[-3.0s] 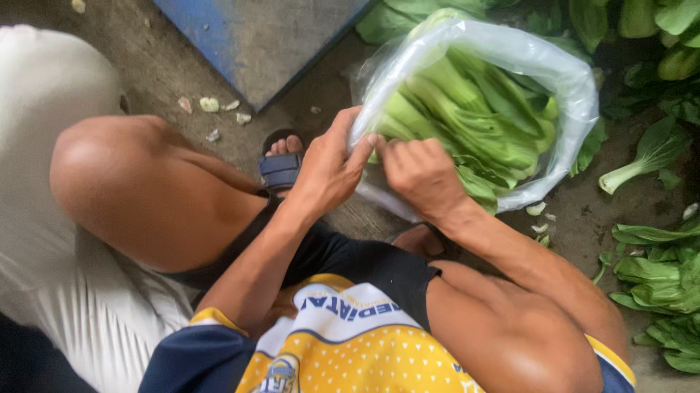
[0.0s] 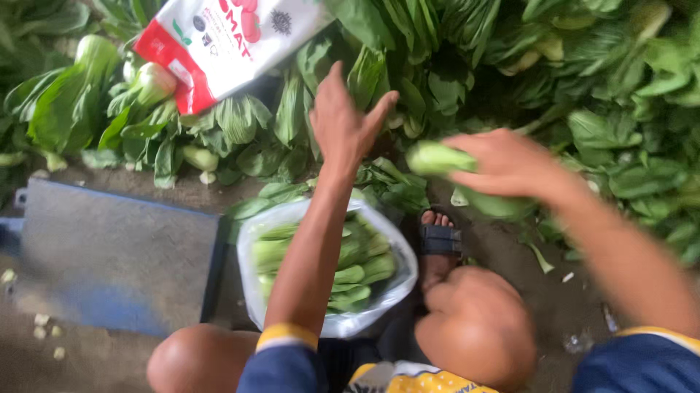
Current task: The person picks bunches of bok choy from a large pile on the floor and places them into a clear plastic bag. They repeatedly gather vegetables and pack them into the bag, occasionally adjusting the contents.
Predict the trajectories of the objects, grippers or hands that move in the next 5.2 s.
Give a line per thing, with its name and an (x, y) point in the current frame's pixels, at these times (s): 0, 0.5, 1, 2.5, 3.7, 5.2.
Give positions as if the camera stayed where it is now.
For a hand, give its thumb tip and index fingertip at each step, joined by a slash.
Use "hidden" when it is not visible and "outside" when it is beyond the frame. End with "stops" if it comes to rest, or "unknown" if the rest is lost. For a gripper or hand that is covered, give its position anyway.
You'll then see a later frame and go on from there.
bunch of bok choy: (454, 166) (388, 116) hidden (378, 175) (361, 162) (267, 196)
left hand: (377, 97)/(337, 73) (401, 176)/(380, 149) (390, 160)/(374, 131) (409, 199)/(362, 133) (363, 186)/(316, 147) (295, 218)/(254, 182)
right hand: (465, 174)/(453, 137) (408, 138)/(394, 101) outside outside (408, 150)/(401, 103) outside

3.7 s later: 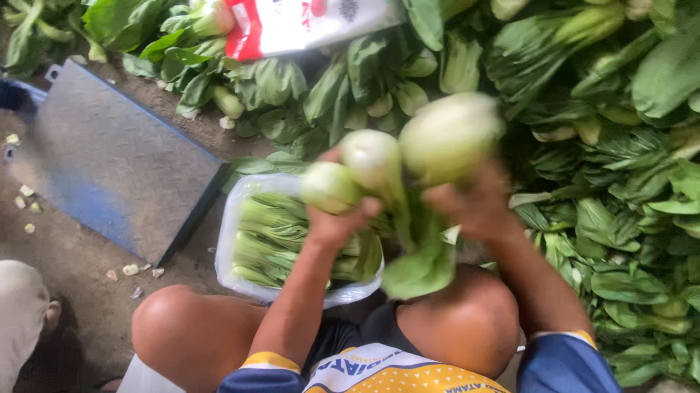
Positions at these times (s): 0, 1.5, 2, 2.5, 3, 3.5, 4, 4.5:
clear plastic bag: (293, 240) (293, 240) (293, 240) (293, 240) (293, 240) (320, 249) (332, 245) (333, 240)
bunch of bok choy: (377, 180) (280, 177) (307, 166) (331, 234) (302, 261) (276, 244) (372, 257) (370, 251)
left hand: (370, 203)/(342, 149) (296, 207)/(272, 158) (310, 218)/(322, 186) (304, 264)/(314, 232) (299, 320)/(295, 284) (281, 296)/(280, 261) (358, 289)/(371, 235) (379, 242)/(364, 220)
right hand: (425, 187)/(435, 142) (636, 11)/outside (308, 160)/(363, 59) (330, 269)/(439, 217) (329, 287)/(357, 255) (378, 241)/(389, 232) (409, 226)/(409, 228) (396, 220)/(395, 217)

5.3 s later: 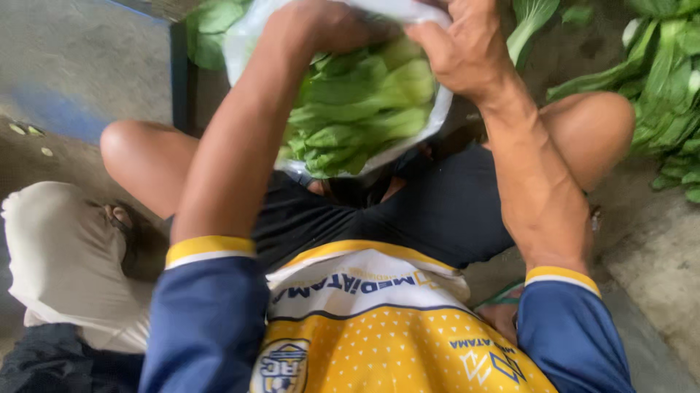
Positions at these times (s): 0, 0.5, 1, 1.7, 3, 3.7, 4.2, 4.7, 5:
clear plastic bag: (341, 87) (340, 81) (330, 86) (336, 87) (316, 96) stops
bunch of bok choy: (372, 93) (371, 97) (369, 108) (372, 96) hidden hidden hidden hidden hidden
left hand: (378, 43)/(384, 41) (387, 31)/(378, 9) (419, 77)/(407, 29) (362, 116)/(364, 97) (210, 130)/(182, 108) (287, 117)/(225, 69) (286, 129)/(245, 98) (338, 96)/(297, 61) (428, 60)/(365, 18)
right hand: (421, 34)/(413, 24) (425, 22)/(422, 24) (421, 33)/(419, 23) (430, 108)/(439, 104) outside unknown

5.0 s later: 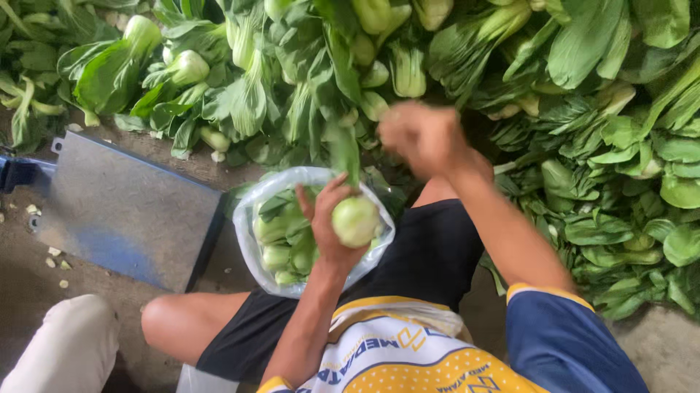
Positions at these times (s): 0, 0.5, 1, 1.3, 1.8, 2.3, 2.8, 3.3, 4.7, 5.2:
clear plastic bag: (312, 231) (312, 231) (312, 231) (312, 231) (312, 231) (312, 231) (312, 231) (312, 231) (312, 231) (306, 211)
bunch of bok choy: (354, 218) (316, 263) (313, 214) (311, 235) (287, 245) (328, 223) (331, 248) (294, 271) (318, 218) (333, 187)
left hand: (379, 210)/(348, 192) (343, 255)/(319, 240) (302, 212)/(313, 181) (316, 251)/(321, 219) (295, 264)/(299, 222) (350, 248)/(332, 218) (334, 279)/(341, 249) (294, 297)/(290, 267) (328, 241)/(326, 222) (260, 235)/(243, 227)
right hand: (378, 132)/(385, 104) (389, 38)/(386, 11) (356, 216)/(344, 219) (357, 234)/(350, 236) (406, 91)/(435, 66) (393, 209)/(411, 156) (363, 244)/(357, 198) (507, 45)/(548, 40) (335, 271)/(348, 183) (336, 230)/(341, 168)

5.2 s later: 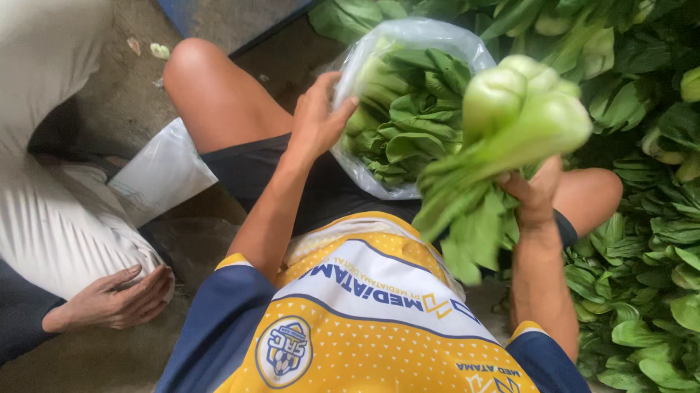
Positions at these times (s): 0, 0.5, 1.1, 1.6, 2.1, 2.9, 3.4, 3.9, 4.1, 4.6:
clear plastic bag: (411, 107) (413, 108) (413, 100) (418, 100) (417, 95) (411, 100) (412, 98) (415, 101) (410, 103) (413, 135)
bunch of bok choy: (512, 131) (387, 104) (394, 97) (375, 124) (378, 127) (386, 102) (393, 102) (372, 136) (374, 138) (396, 155)
left hand: (355, 96)/(338, 68) (349, 73)/(343, 62) (400, 11)/outside (419, 33)/(419, 14) (421, 28)/(416, 15) (339, 103)/(340, 88) (344, 92)/(345, 81) (409, 36)/(404, 31) (405, 37)/(403, 34) (407, 45)/(405, 37)
right hand: (479, 180)/(532, 115) (385, 151)/(436, 67) (412, 109)/(421, 31) (394, 67)/(401, 60) (383, 83)/(398, 57) (369, 132)/(377, 109) (367, 145)/(373, 114) (373, 108)/(387, 73) (372, 115)/(379, 88) (396, 76)/(393, 61)

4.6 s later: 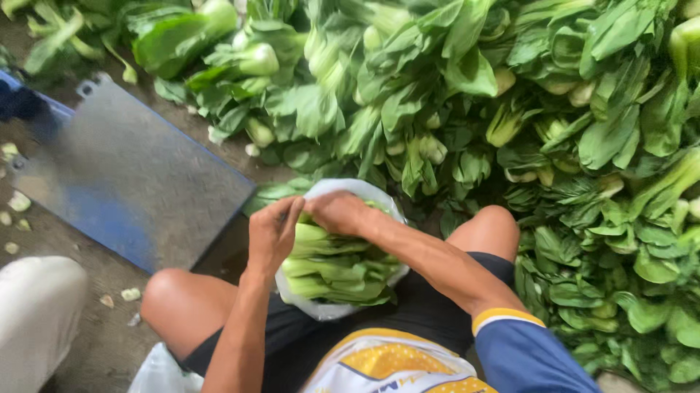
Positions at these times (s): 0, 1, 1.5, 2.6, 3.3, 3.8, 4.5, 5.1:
bunch of bok choy: hidden hidden hidden (455, 268) (369, 269) (356, 261) (436, 254) (351, 282)
left hand: (302, 201)/(300, 196) (253, 274)/(249, 265) (273, 261)/(249, 241) (451, 296)/(435, 236) (386, 288)/(363, 244) (379, 279)/(355, 239) (431, 277)/(411, 229) (349, 302)/(342, 270)
right hand: (317, 218)/(310, 209) (409, 219)/(415, 214) (415, 153)/(437, 135) (504, 248)/(478, 234) (493, 154)/(527, 134) (491, 172)/(506, 157) (491, 268)/(521, 224) (494, 149)/(512, 129)

